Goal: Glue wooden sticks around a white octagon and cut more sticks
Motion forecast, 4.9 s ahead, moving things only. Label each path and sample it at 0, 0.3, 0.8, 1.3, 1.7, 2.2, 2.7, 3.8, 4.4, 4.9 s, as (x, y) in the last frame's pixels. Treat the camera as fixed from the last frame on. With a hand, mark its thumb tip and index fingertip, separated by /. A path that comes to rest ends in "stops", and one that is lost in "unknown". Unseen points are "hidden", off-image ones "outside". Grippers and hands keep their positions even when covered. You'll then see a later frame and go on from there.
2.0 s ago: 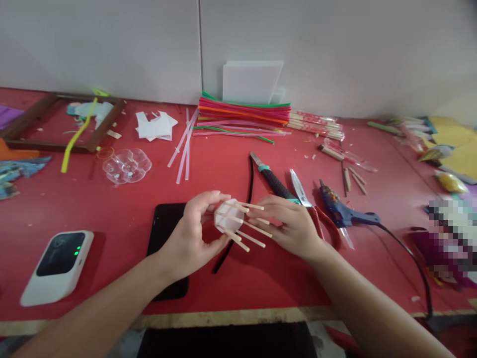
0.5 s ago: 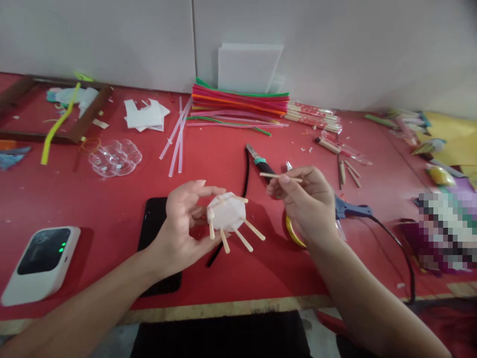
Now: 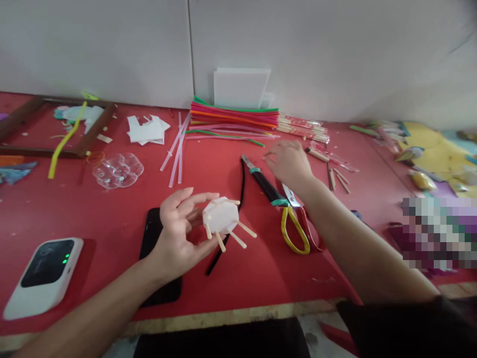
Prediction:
white octagon with wooden sticks attached: (220, 215) (217, 213) (219, 216) (219, 216) (220, 217) (221, 219) (221, 217) (215, 212) (204, 203) (206, 207)
black pipe cleaner: (241, 204) (241, 204) (241, 204) (241, 204) (241, 204) (241, 204) (241, 204) (241, 204) (242, 218) (256, 193)
right hand: (264, 160)/(261, 161) (231, 204)/(233, 202) (234, 208)/(232, 212) (233, 209)/(231, 210) (236, 208)/(236, 215) (235, 210)/(237, 213) (239, 205)/(236, 211) (282, 165)/(284, 167) (233, 241)/(228, 251) (262, 195)/(260, 196)

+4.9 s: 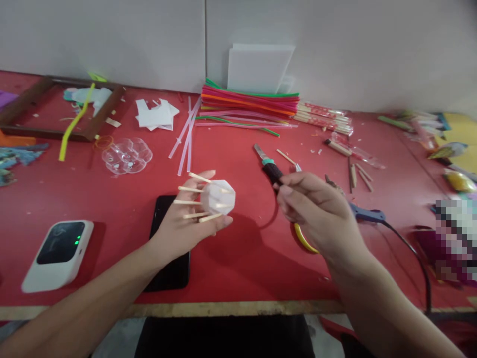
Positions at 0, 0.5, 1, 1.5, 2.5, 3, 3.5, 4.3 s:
white octagon with wooden sticks attached: (218, 198) (232, 203) (234, 208) (236, 222) (237, 213) (238, 212) (244, 205) (228, 200)
black pipe cleaner: (279, 185) (277, 199) (261, 187) (274, 205) (273, 232) (276, 231) (294, 217) (282, 199)
left hand: (231, 217)/(215, 175) (224, 266)/(231, 185) (203, 206)/(233, 191) (218, 226)/(239, 204) (238, 275)/(233, 195) (237, 266)/(232, 196) (244, 251)/(235, 196) (209, 201)/(228, 189)
right hand: (280, 188)/(277, 189) (265, 196)/(254, 188) (265, 192)/(254, 185) (245, 216)/(247, 208) (232, 267)/(238, 204) (235, 264)/(239, 203) (263, 222)/(248, 189) (305, 184)/(261, 194)

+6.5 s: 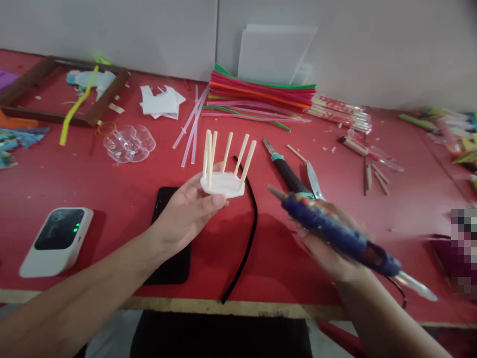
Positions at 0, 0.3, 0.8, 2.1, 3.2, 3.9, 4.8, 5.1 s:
white octagon with wooden sticks attached: (222, 183) (227, 186) (226, 186) (228, 186) (229, 188) (229, 190) (230, 193) (224, 186)
blue hot glue gun: (339, 234) (315, 246) (308, 242) (313, 244) (316, 243) (317, 242) (325, 231) (363, 195)
left hand: (228, 195)/(223, 168) (237, 206)/(223, 172) (236, 209)/(219, 171) (234, 202)/(231, 169) (229, 204)/(235, 171) (229, 204)/(237, 173) (228, 209)/(237, 177) (221, 194)/(231, 172)
right hand: (300, 225)/(300, 216) (295, 238)/(288, 223) (294, 240)/(288, 225) (294, 242)/(288, 226) (300, 241)/(291, 227) (299, 235)/(293, 225) (303, 228)/(306, 212) (372, 202)/(362, 184)

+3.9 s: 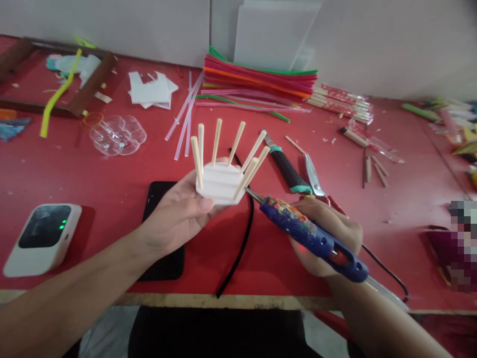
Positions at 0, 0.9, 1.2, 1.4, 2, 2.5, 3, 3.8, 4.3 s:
white octagon with wooden sticks attached: (221, 183) (222, 187) (216, 180) (215, 177) (215, 175) (217, 180) (219, 180) (218, 185) (219, 187)
black pipe cleaner: (250, 221) (250, 221) (250, 221) (250, 221) (254, 225) (278, 225) stops
blue hot glue gun: (313, 237) (321, 224) (362, 187) (363, 198) (365, 205) stops
left hand: (220, 198)/(229, 165) (220, 203)/(230, 169) (212, 188)/(224, 164) (212, 187)/(222, 164) (220, 192)/(219, 158) (219, 197)/(221, 170) (231, 201)/(224, 173) (233, 204)/(227, 175) (233, 205)/(225, 183)
right hand: (295, 228)/(288, 219) (299, 221)/(302, 205) (369, 194)/(360, 176) (378, 200)/(366, 188) (238, 258)/(230, 268) (251, 214)/(249, 216) (245, 212)/(246, 216) (245, 212)/(243, 215) (246, 213)/(243, 214)

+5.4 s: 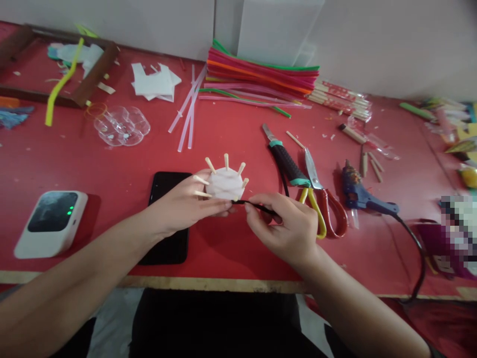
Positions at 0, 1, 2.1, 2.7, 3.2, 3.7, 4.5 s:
white octagon with wooden sticks attached: (225, 184) (216, 175) (208, 166) (211, 170) stops
black pipe cleaner: (282, 216) (298, 209) (273, 214) (279, 210) (275, 190) (264, 206) (269, 200)
left hand: (237, 202)/(236, 185) (227, 196)/(218, 172) (221, 187)/(215, 163) (226, 186)/(220, 169) (230, 184)/(225, 178) unknown
right hand: (250, 205)/(250, 205) (263, 201)/(261, 209) (238, 207)/(224, 185) (241, 204)/(221, 184) (258, 193)/(233, 188) (232, 201)/(222, 187) (235, 201)/(224, 189)

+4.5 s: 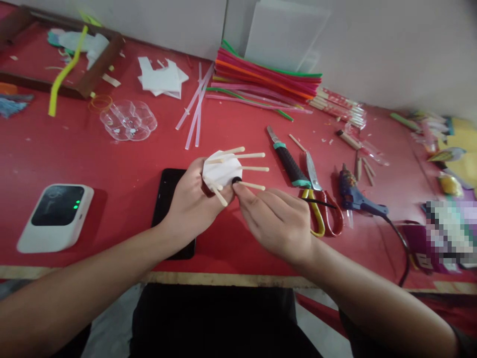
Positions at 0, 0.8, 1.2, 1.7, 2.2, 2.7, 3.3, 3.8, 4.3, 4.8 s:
white octagon with wooden sticks attached: (222, 171) (230, 174) (231, 174) (233, 177) (237, 181) (236, 180) (237, 180) (234, 179) (235, 181) (233, 176)
black pipe cleaner: (279, 199) (284, 192) (286, 194) (296, 192) (284, 202) (289, 207) (285, 199) (285, 212) (285, 199) (285, 212)
left hand: (236, 183)/(229, 167) (243, 193)/(243, 187) (245, 187)/(240, 185) (246, 194)/(242, 192) (247, 202)/(247, 192) (248, 201)/(250, 185) (252, 198)/(253, 193) (249, 193)/(249, 188) (251, 195)/(250, 188) (249, 190)/(246, 185)
right hand: (245, 199)/(235, 187) (261, 196)/(250, 197) (254, 201)/(246, 198) (259, 204)/(260, 212) (265, 203)/(261, 202) (261, 199)/(258, 193) (258, 207)/(251, 202) (257, 204)/(252, 195) (257, 206)/(249, 208) (249, 202)/(254, 200)

